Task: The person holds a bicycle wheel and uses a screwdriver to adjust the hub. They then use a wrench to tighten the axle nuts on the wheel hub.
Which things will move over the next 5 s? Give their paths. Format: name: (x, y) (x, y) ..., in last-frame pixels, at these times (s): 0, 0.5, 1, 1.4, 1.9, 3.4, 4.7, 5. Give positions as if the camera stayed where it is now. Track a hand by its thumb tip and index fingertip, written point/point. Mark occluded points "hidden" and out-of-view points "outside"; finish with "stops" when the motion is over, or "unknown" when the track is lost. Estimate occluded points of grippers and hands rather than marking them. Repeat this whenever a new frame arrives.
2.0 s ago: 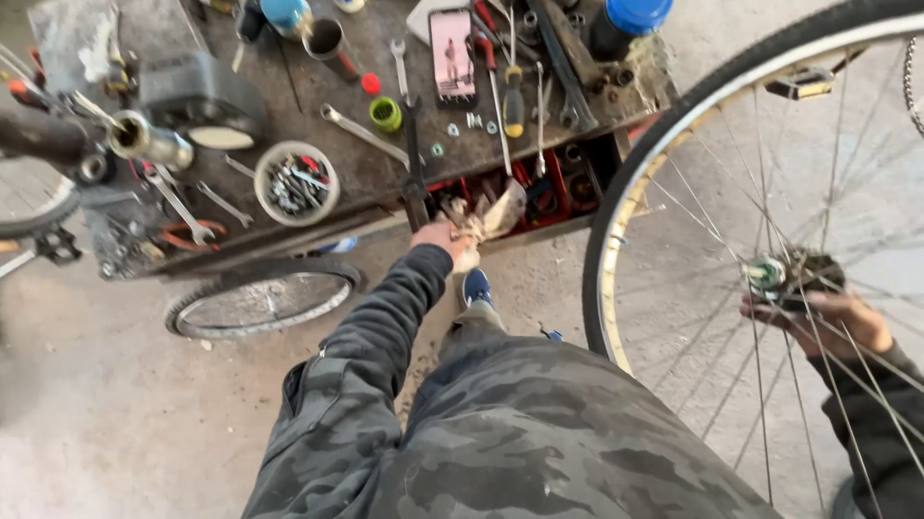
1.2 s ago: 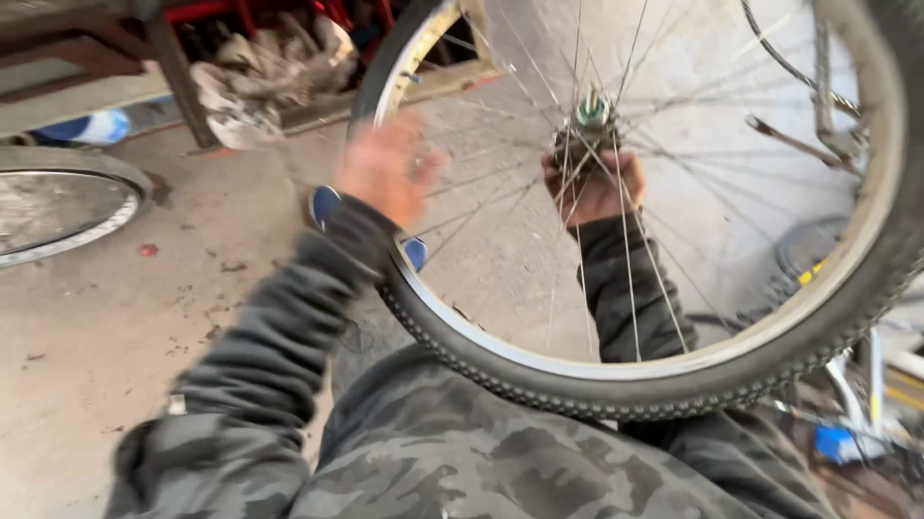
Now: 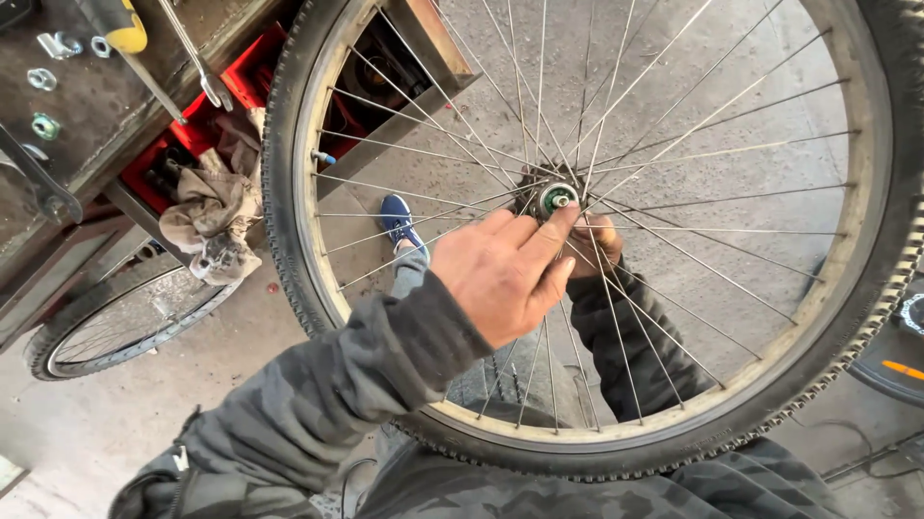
bicycle wheel with knobby tire and sprocket hub: (553, 196) (557, 201) (554, 205) (553, 200) (552, 196) (588, 170) (595, 168) (602, 186)
yellow and black screwdriver: (134, 50) (134, 50) (134, 50) (134, 50) (134, 50) (134, 50) (190, 15) (302, 151)
left hand: (568, 267)/(572, 204) (529, 237)/(543, 200) (525, 243)/(538, 211) (530, 252)/(548, 215) (535, 288)/(556, 227) (249, 175)/(231, 153) (208, 39)/(175, 14) (281, 232)/(288, 182)
right hand: (597, 225)/(557, 214) (594, 226)/(559, 209) (588, 229)/(560, 211) (589, 229)/(559, 206) (591, 222)/(535, 181) (617, 194)/(571, 163) (629, 192)/(578, 170) (621, 205)/(577, 181)

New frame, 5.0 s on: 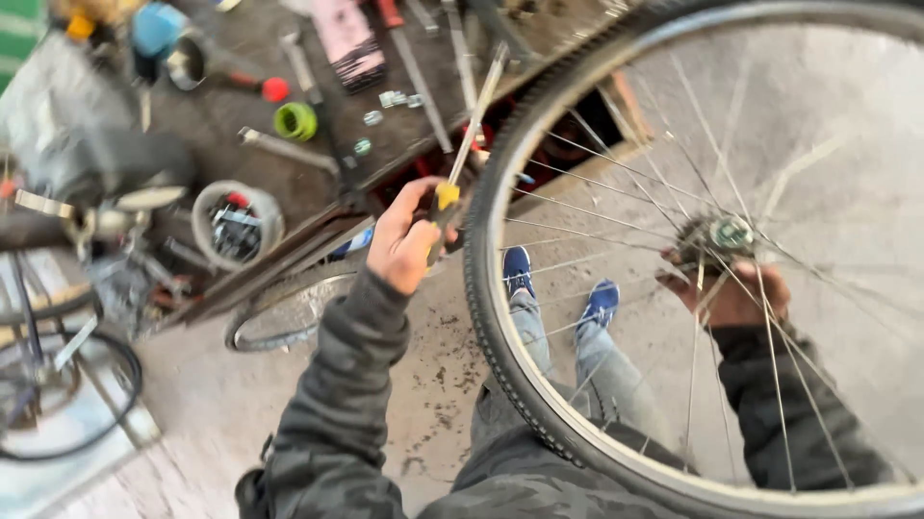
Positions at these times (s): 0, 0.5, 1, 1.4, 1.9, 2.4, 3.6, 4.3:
bicycle wheel with knobby tire and sprocket hub: (718, 239) (703, 252) (708, 256) (711, 253) (694, 252) stops
yellow and black screwdriver: (459, 166) (641, 236) (711, 213) (687, 221) (638, 234) (619, 249) (655, 203) (716, 167)
left hand: (434, 225)/(448, 187) (570, 261)/(580, 219) (611, 229)/(635, 194) (601, 231)/(623, 198) (571, 262)/(583, 222) (554, 273)/(561, 233) (568, 213)/(584, 177) (617, 157)/(642, 132)
right hand: (737, 260)/(691, 233) (727, 280)/(688, 250) (726, 282)/(691, 253) (727, 282)/(691, 249) (715, 282)/(693, 260) (719, 279)/(691, 245) (720, 284)/(686, 248) (724, 282)/(682, 249)

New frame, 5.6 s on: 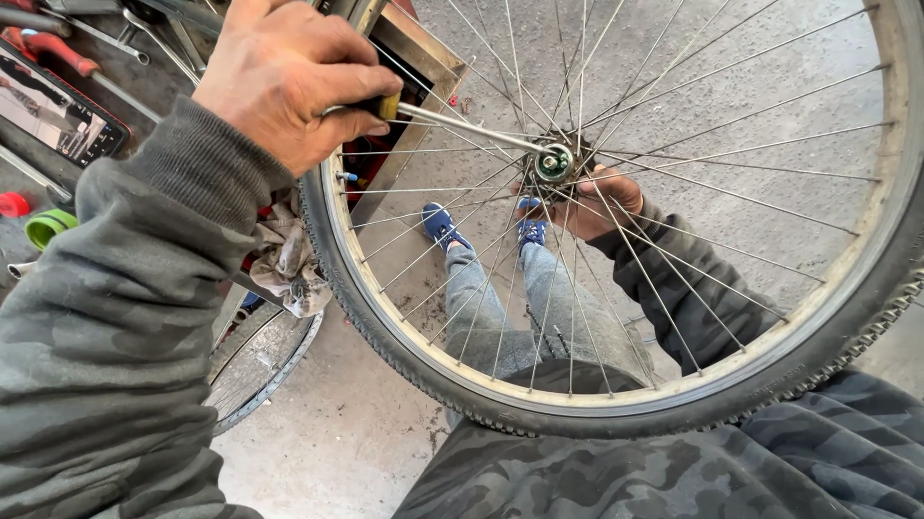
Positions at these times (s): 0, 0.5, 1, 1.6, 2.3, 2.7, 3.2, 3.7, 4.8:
bicycle wheel with knobby tire and sprocket hub: (556, 164) (552, 163) (552, 160) (510, 128) (514, 119) (512, 116) (509, 110) (518, 116) (521, 131)
yellow and black screwdriver: (426, 115) (436, 109) (445, 99) (143, 330) (61, 340) (31, 344) (85, 257) hidden (61, 212)
left hand: (368, 127)/(390, 84) (378, 116)/(399, 72) (374, 115)/(386, 58) (160, 360)/(103, 345) (104, 349)/(76, 361) (89, 360)/(60, 370) (104, 267)/(97, 276) (96, 237)/(66, 242) (480, 200)/(473, 169)
right hand: (584, 184)/(533, 163) (584, 181)/(533, 161) (579, 180)/(533, 154) (550, 133)/(492, 122) (553, 128)/(501, 120) (551, 132)/(488, 109) (554, 122)/(491, 105) (546, 127)/(505, 104) (554, 139)/(498, 117)

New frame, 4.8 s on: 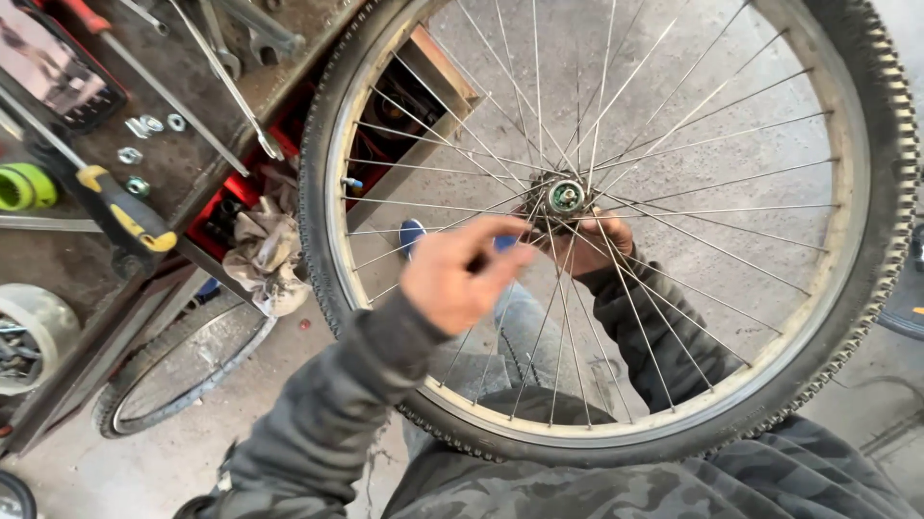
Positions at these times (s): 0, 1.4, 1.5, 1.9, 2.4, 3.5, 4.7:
bicycle wheel with knobby tire and sprocket hub: (562, 198) (623, 150) (627, 140) (683, 99) (606, 184) (538, 255) (526, 253)
small cone nut with green grease: (137, 186) hidden hidden hidden (371, 279) (435, 353) (426, 351)
left hand: (527, 257)/(521, 225) (158, 219)/(136, 197) (155, 208)/(148, 192) (162, 205)/(158, 191) (373, 296)/(370, 261) (440, 368)/(435, 335) (431, 364)/(429, 330)
right hand: (592, 212)/(542, 180) (648, 183)/(590, 167) (657, 162)/(603, 141) (704, 88)/(667, 97) (630, 216)/(596, 172) (566, 280)/(558, 199) (585, 254)/(545, 190)

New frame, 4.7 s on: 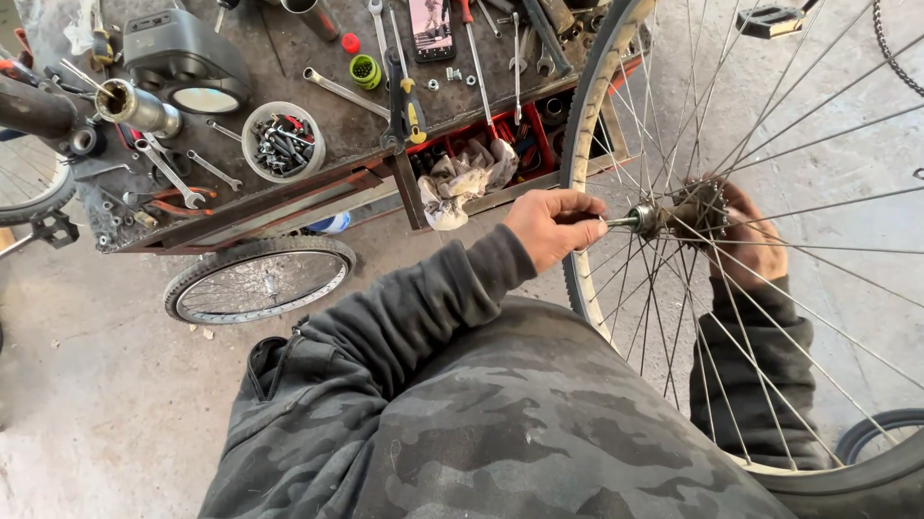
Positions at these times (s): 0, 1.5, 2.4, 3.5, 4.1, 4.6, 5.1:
bicycle wheel with knobby tire and sprocket hub: (679, 215) (670, 218) (668, 223) stops
right hand: (735, 212)/(711, 180) (725, 199)/(696, 216) (725, 213)/(703, 217) (718, 215)/(697, 221) (719, 218)/(704, 226) (722, 201)/(688, 226) (722, 208)/(688, 222)

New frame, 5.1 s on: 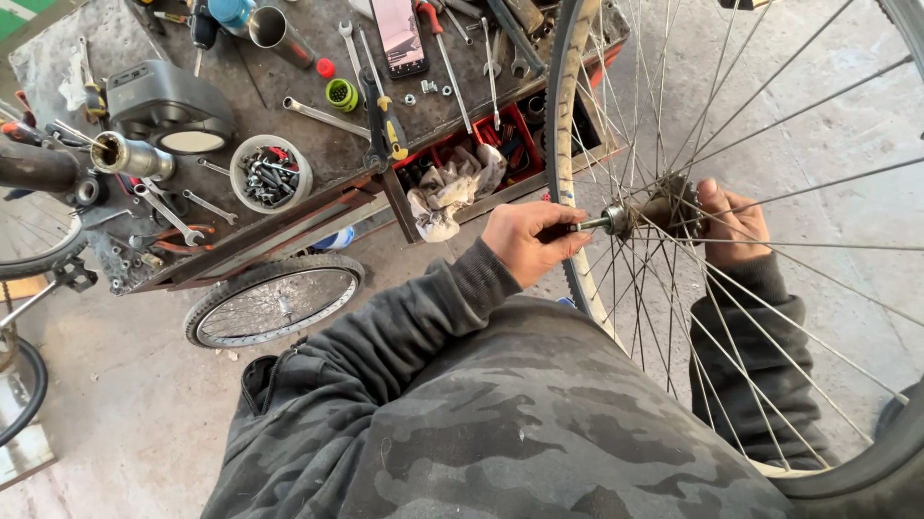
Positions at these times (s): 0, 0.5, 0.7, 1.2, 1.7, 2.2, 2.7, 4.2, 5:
left hand: (584, 241)/(581, 217) (584, 241)/(581, 217) (586, 243)/(583, 219) (586, 245)/(583, 222) (588, 246)/(585, 222) (588, 247)/(585, 225) (587, 245)/(586, 221) (585, 246)/(582, 224) (588, 243)/(565, 236)
right hand: (707, 184)/(677, 202) (713, 189)/(692, 212) (710, 202)/(695, 196) (706, 198)/(691, 204) (706, 205)/(694, 197) (708, 204)/(692, 204) (710, 194)/(694, 222) (703, 195)/(680, 211) (688, 195)/(679, 206)

